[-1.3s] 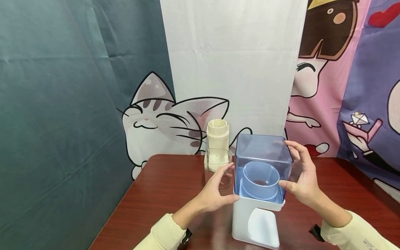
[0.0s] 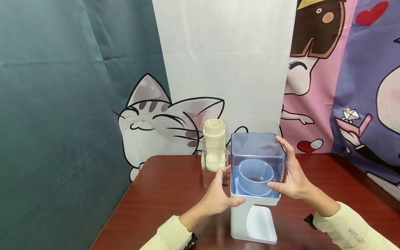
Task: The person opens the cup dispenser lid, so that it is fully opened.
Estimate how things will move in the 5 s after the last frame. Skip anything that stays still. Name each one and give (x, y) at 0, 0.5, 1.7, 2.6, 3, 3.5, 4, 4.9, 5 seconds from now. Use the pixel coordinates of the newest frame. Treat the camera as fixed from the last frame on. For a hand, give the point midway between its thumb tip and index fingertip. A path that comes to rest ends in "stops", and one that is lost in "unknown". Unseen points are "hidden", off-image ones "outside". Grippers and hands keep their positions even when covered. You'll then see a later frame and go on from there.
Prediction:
translucent blue dispenser lid: (257, 164) (257, 165) (257, 163) (259, 160) (264, 156) (282, 150) (295, 156) (300, 168) (300, 169)
white cup dispenser base: (254, 206) (254, 206) (253, 205) (254, 203) (255, 203) (253, 201) (251, 196) (250, 189) (249, 187)
left hand: (239, 183) (238, 184) (238, 183) (239, 183) (239, 183) (238, 181) (237, 177) (232, 167) (232, 167)
right hand: (272, 161) (272, 166) (271, 162) (273, 156) (278, 152) (299, 149) (315, 157) (320, 167) (321, 169)

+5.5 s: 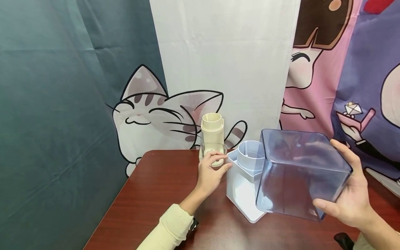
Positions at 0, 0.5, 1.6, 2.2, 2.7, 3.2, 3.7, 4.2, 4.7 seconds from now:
translucent blue dispenser lid: (300, 174) (298, 174) (281, 185) (273, 186) (270, 181) (264, 182) (261, 179) (258, 177) (254, 175)
white cup dispenser base: (249, 181) (250, 177) (248, 169) (250, 166) (250, 160) (248, 154) (247, 148) (246, 146) (244, 144)
left hand: (231, 162) (239, 163) (240, 156) (242, 152) (244, 146) (242, 140) (241, 134) (240, 132) (237, 130)
right hand: (323, 171) (318, 175) (298, 183) (289, 181) (285, 174) (277, 175) (273, 171) (269, 170) (263, 166)

